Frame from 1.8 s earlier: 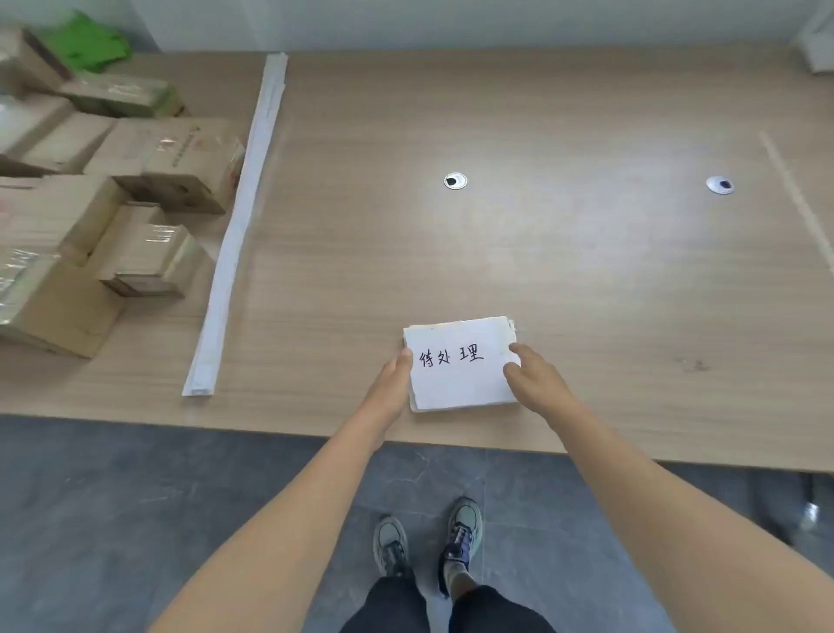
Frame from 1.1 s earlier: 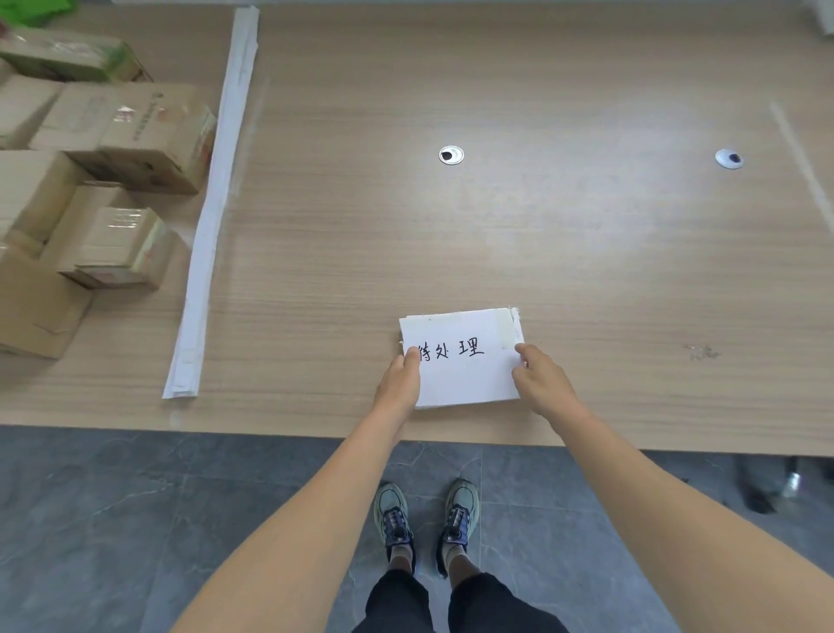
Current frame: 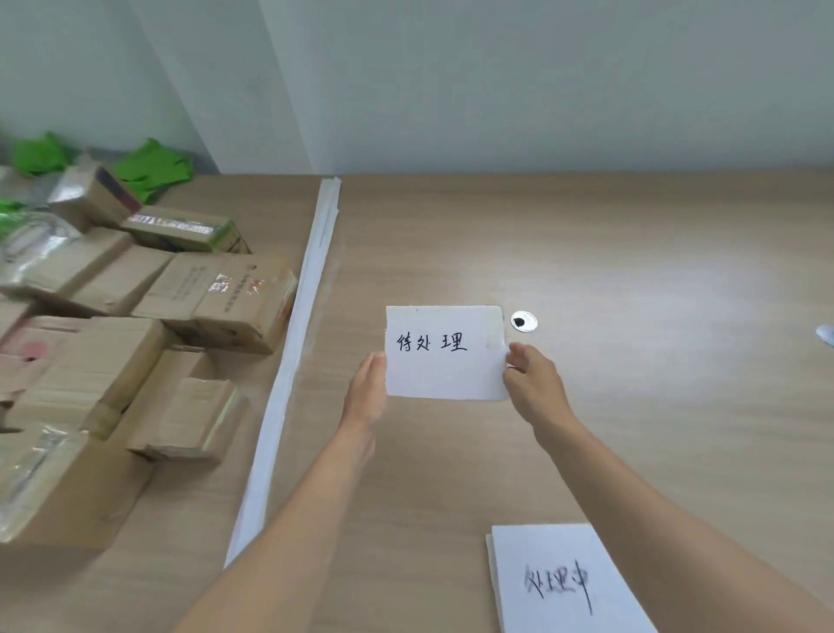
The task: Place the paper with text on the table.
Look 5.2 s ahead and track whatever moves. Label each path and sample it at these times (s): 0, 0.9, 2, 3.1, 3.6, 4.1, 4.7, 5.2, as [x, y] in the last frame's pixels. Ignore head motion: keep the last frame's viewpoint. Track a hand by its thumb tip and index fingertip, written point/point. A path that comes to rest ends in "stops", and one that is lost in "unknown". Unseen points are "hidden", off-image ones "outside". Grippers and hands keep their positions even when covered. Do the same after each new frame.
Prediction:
white card reading 待处理: [446, 352] [387, 277] stops
white card reading 处理中: [560, 583] [560, 583] [560, 583] [560, 574] [563, 573] [565, 566] [548, 440] [513, 308]
left hand: [381, 363]/[398, 376] [345, 269]/[353, 274] [394, 300]/[401, 299] [529, 600]/[527, 607] [535, 617]/[523, 597] [523, 610]/outside [510, 452]/[473, 431] [473, 303]/[461, 306]
right hand: [518, 377]/[511, 345] [427, 286]/[433, 275] [453, 299]/[460, 290] [656, 626]/[641, 577] outside/[646, 595] outside/[656, 585] [632, 491]/[625, 453] [565, 324]/[566, 304]

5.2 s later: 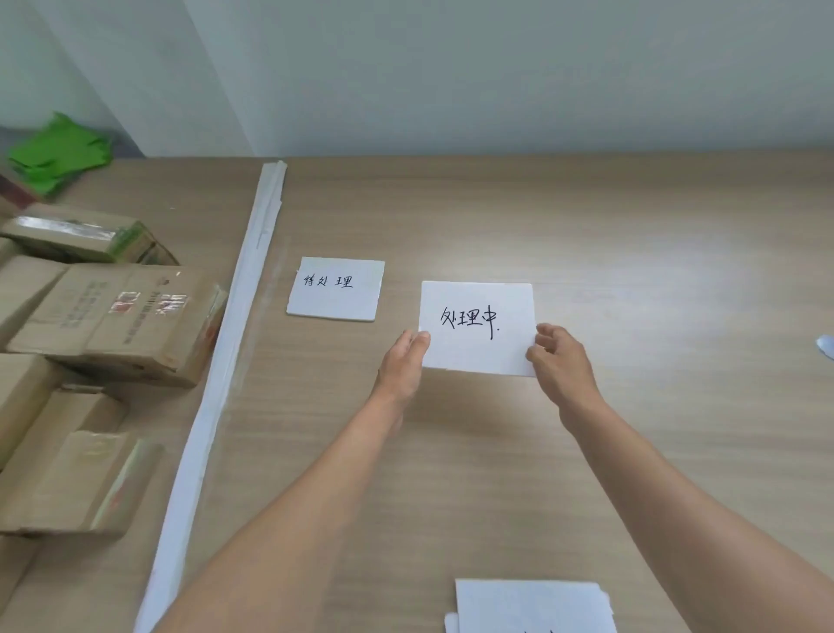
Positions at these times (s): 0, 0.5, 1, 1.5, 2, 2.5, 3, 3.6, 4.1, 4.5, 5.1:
white card reading 处理中: [477, 328] [464, 287] [464, 293] stops
white card reading 已完成: [532, 610] [532, 610] [532, 610] [532, 610] [532, 610] [521, 612] [527, 614] [573, 597] [660, 454] [660, 344] [620, 302]
left hand: [424, 333]/[414, 330] [426, 287]/[423, 296] [430, 299]/[434, 305] [426, 315]/[425, 322] [466, 460]/[437, 437] outside outside outside [672, 525]/[639, 500] [651, 364]/[608, 347] [606, 309]/[609, 305]
right hand: [536, 354]/[538, 326] [508, 303]/[513, 286] [509, 312]/[508, 299] [521, 325]/[526, 307] [582, 475]/[577, 438] outside outside outside [808, 545]/[793, 497] [776, 392]/[764, 362] [696, 328]/[687, 310]

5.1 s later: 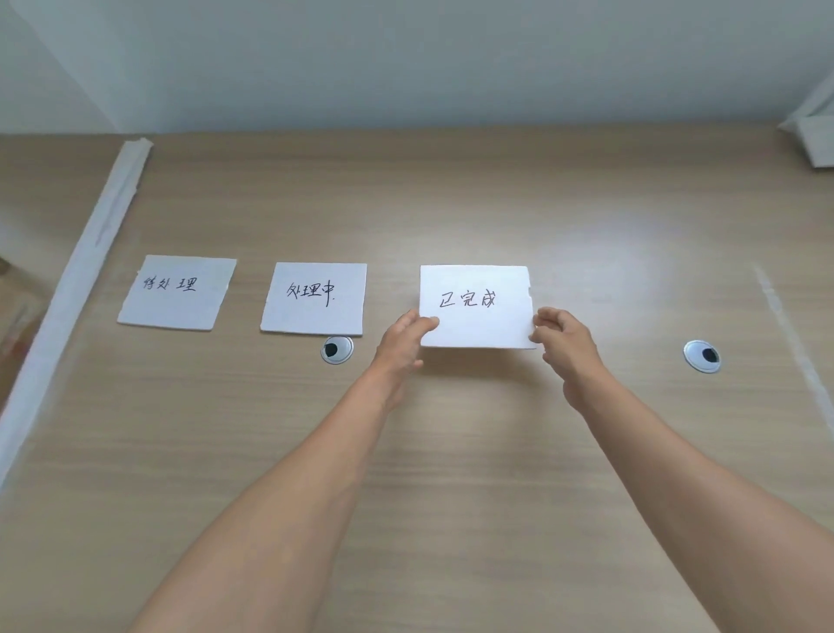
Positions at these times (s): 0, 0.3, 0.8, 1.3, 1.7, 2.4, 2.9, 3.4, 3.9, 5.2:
white card reading 异常: outside outside outside outside outside outside [353, 632] [494, 540] [635, 428] [616, 308]
left hand: [434, 323]/[432, 320] [437, 304]/[423, 311] [433, 310]/[419, 306] [403, 396]/[396, 386] [314, 586]/[319, 573] outside outside outside [687, 532]/[658, 491] [629, 316]/[624, 319]
right hand: [536, 341]/[536, 318] [515, 329]/[518, 310] [520, 327]/[522, 308] [494, 401]/[490, 369] [464, 570]/[460, 512] outside outside outside [799, 513]/[774, 471] [721, 332]/[703, 316]

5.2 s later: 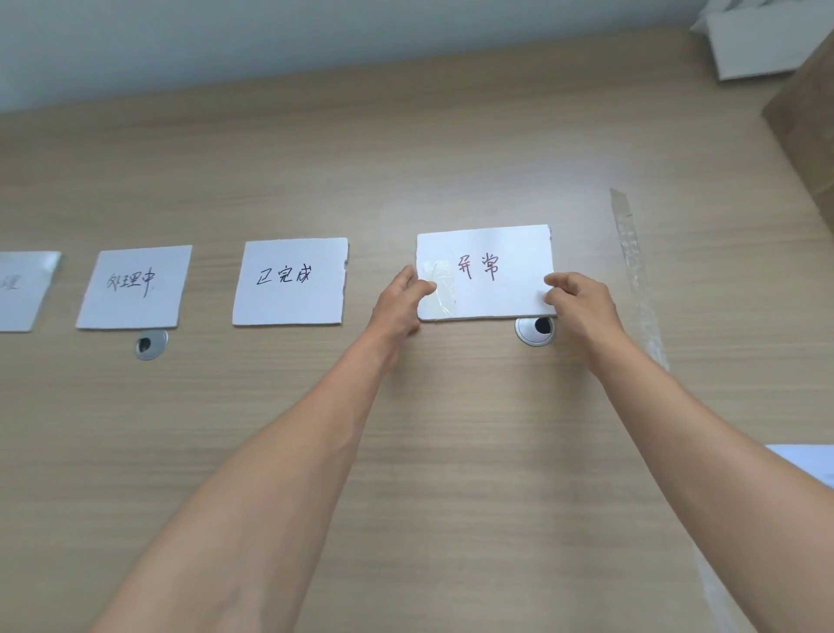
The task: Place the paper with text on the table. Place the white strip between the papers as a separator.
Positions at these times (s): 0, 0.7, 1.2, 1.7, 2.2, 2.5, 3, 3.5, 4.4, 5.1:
white card reading 异常: [485, 271] [489, 246] stops
left hand: [435, 290]/[426, 294] [279, 378]/[286, 344] outside outside outside outside outside outside outside outside
right hand: [551, 300]/[543, 280] [422, 365]/[438, 323] outside/[7, 595] outside outside outside outside outside outside outside

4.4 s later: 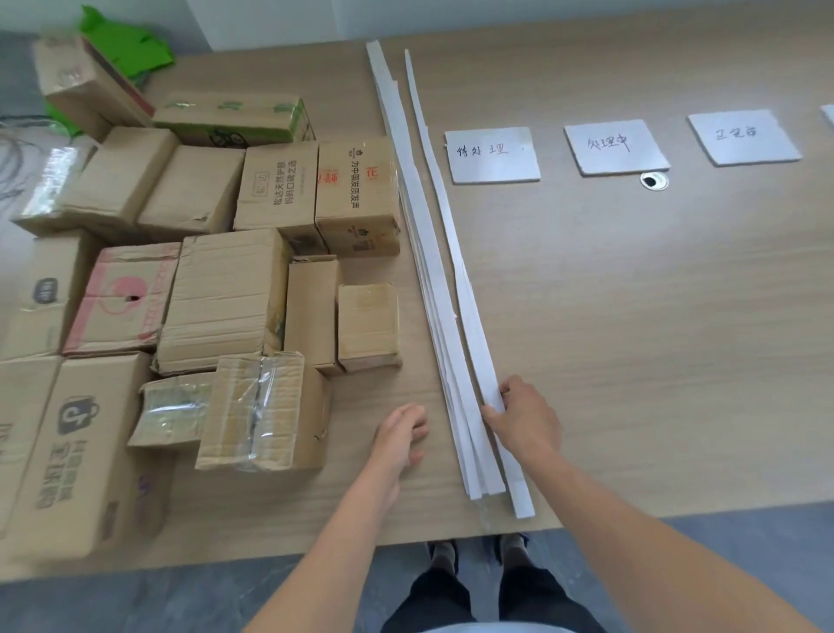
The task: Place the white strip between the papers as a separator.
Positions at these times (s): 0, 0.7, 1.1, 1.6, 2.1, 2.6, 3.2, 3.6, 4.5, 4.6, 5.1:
long white strip: hidden hidden [431, 281] [440, 270] [515, 253] [602, 260] [597, 270] [598, 277] stops
left hand: [421, 409]/[425, 406] [428, 417]/[438, 417] [418, 413]/[426, 415] [417, 385]/[424, 385] [476, 353]/[484, 355] [563, 364]/[571, 366] [555, 395]/[560, 399] [548, 400]/[551, 403] [436, 429]/[438, 422] [435, 432]/[432, 424] [419, 423]/[422, 418]
right hand: [486, 403]/[502, 399] [479, 416]/[494, 413] [443, 378]/[465, 374] [459, 373]/[469, 367] [530, 350]/[539, 346] [624, 353]/[633, 351] [631, 382]/[641, 383] [634, 399]/[648, 401] [453, 397]/[473, 387] [442, 397]/[469, 390] [453, 396]/[465, 391]

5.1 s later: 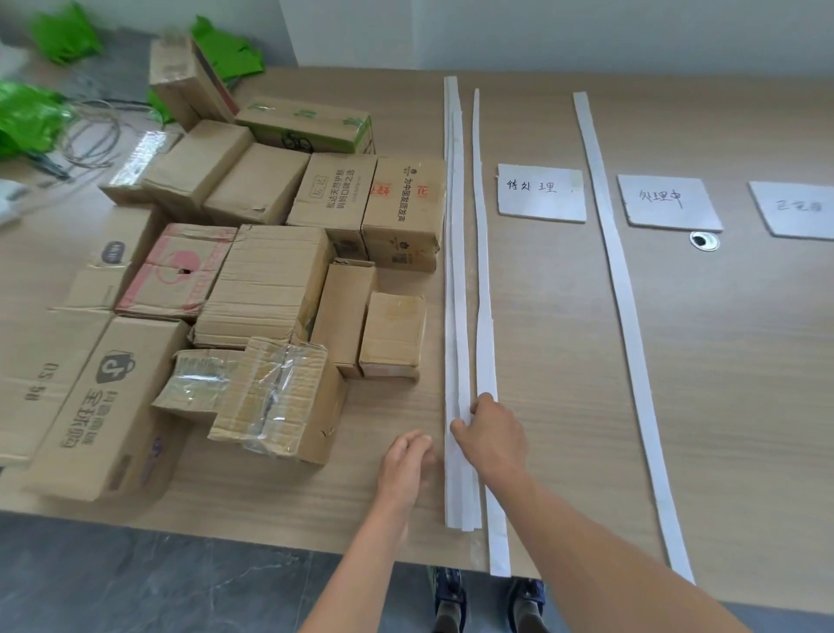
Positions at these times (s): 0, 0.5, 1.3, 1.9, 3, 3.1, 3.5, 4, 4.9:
narrow white strip: [463, 313] [504, 297] [774, 337] [803, 356] stops
wide white strip: hidden [457, 298] [457, 298] [457, 298] [457, 298] [457, 298] [457, 298] [454, 294] [557, 295]
left hand: [425, 437]/[429, 433] [461, 412]/[469, 414] [751, 447]/[726, 443] [825, 483]/[820, 480] [695, 447]/[688, 442] [642, 442]/[634, 436] [483, 457]/[486, 457] [428, 465]/[436, 462] [520, 407]/[528, 403]
right hand: [464, 417]/[476, 415] [503, 405]/[515, 401] [786, 458]/[803, 456] outside [756, 444]/[752, 430] [704, 439]/[699, 426] [505, 436]/[509, 424] [449, 417]/[477, 404] [566, 411]/[595, 399]

